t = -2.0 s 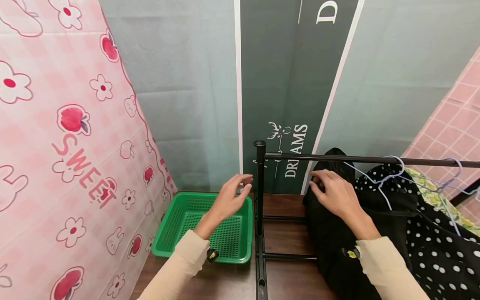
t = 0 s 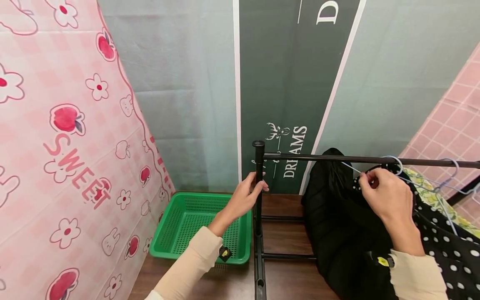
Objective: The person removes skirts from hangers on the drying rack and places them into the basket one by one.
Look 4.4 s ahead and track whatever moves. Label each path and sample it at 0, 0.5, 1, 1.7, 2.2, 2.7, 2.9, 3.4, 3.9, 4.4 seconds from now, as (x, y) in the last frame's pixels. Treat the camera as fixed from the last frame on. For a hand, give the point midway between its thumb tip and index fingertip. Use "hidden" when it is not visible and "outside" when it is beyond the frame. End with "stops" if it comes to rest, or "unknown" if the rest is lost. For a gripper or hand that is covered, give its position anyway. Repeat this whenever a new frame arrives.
right hand: (376, 179) (382, 184) (391, 186) (387, 186) (385, 188) (385, 188) (385, 187) (383, 183) stops

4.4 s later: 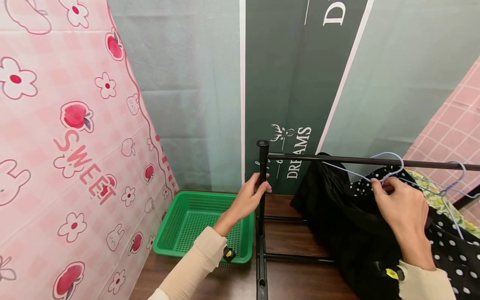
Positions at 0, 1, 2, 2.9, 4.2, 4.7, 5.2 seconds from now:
black pleated skirt: (358, 232) (357, 239) (359, 237) (361, 240) (355, 243) (350, 242) (335, 239)
light blue wire hanger: (377, 182) (377, 188) (377, 189) (377, 191) (372, 193) (365, 193) (353, 192)
left hand: (274, 180) (272, 182) (273, 182) (265, 184) (275, 191) (279, 191) (274, 192)
right hand: (388, 185) (389, 190) (392, 191) (394, 192) (390, 195) (382, 193) (365, 193)

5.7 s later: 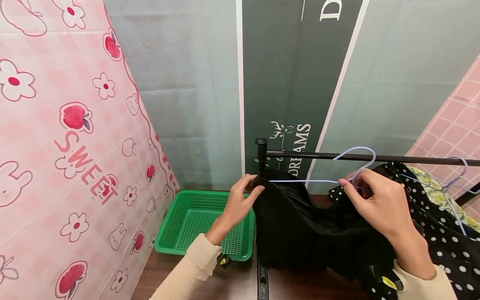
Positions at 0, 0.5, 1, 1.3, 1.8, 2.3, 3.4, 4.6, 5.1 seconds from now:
black pleated skirt: (325, 231) (319, 230) (314, 226) (310, 223) (300, 219) (289, 216) (268, 213) (246, 212) (240, 212)
light blue wire hanger: (345, 185) (342, 184) (334, 181) (329, 179) (321, 176) (308, 174) (285, 170) (264, 169) (257, 168)
left hand: (268, 185) (264, 184) (257, 181) (254, 179) (246, 176) (236, 172) (216, 168) (196, 164) (190, 163)
right hand: (353, 185) (348, 183) (343, 181) (338, 178) (329, 175) (316, 172) (294, 167) (271, 167) (263, 166)

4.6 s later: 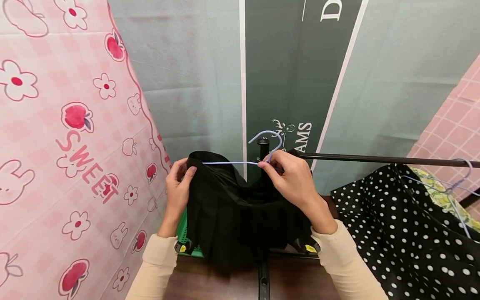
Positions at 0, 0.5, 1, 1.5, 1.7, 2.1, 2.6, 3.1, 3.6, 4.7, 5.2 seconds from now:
black pleated skirt: (245, 212) (238, 212) (231, 210) (225, 208) (224, 205) (219, 199) (216, 201) (214, 203) (212, 204) (209, 210) (209, 210)
light blue wire hanger: (263, 169) (255, 169) (248, 166) (241, 164) (239, 163) (232, 160) (227, 161) (225, 163) (225, 165) (221, 167) (216, 167)
left hand: (196, 164) (189, 163) (183, 161) (176, 156) (173, 154) (165, 151) (160, 152) (156, 156) (153, 158) stops
right hand: (270, 167) (262, 166) (253, 164) (246, 161) (244, 159) (237, 157) (232, 157) (230, 161) stops

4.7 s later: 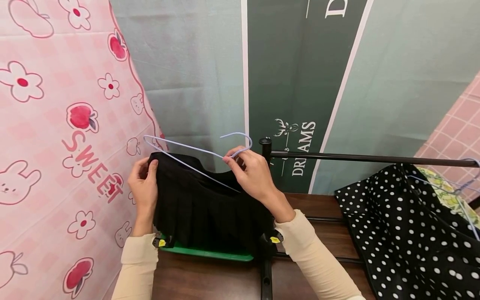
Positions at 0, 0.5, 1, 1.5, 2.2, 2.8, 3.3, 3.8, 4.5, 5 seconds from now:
black pleated skirt: (210, 210) (211, 209) (216, 211) (214, 214) (208, 213) (197, 215) (201, 217) (209, 218) (221, 222) (215, 219)
light blue wire hanger: (221, 167) (216, 166) (215, 167) (217, 168) (227, 170) (233, 172) (236, 175) (237, 178) (240, 180) (243, 184)
left hand: (155, 160) (157, 161) (164, 163) (163, 166) (151, 167) (154, 165) (178, 169) (204, 178) (234, 206) (239, 207)
right hand: (229, 160) (228, 160) (229, 161) (232, 162) (239, 162) (245, 164) (247, 167) (247, 170) (249, 172) (252, 175)

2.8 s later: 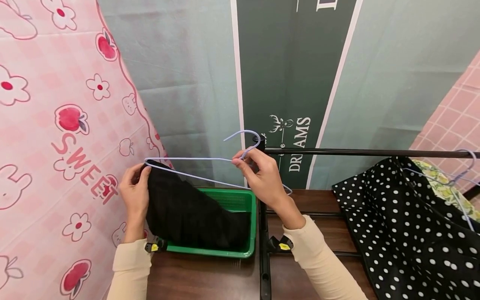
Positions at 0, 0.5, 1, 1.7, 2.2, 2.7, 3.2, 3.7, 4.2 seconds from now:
black pleated skirt: (189, 215) (192, 218) (197, 219) (211, 222) (204, 219) stops
light blue wire hanger: (226, 171) (229, 174) (230, 176) (233, 179) (237, 182) (243, 183) (250, 183) (259, 183) (269, 182)
left hand: (148, 165) (172, 169) (199, 177) (230, 204) (236, 205) (247, 198) (255, 189) (261, 188) (263, 188)
right hand: (238, 163) (240, 165) (240, 168) (243, 170) (246, 173) (251, 174) (260, 172) (267, 172) (279, 172)

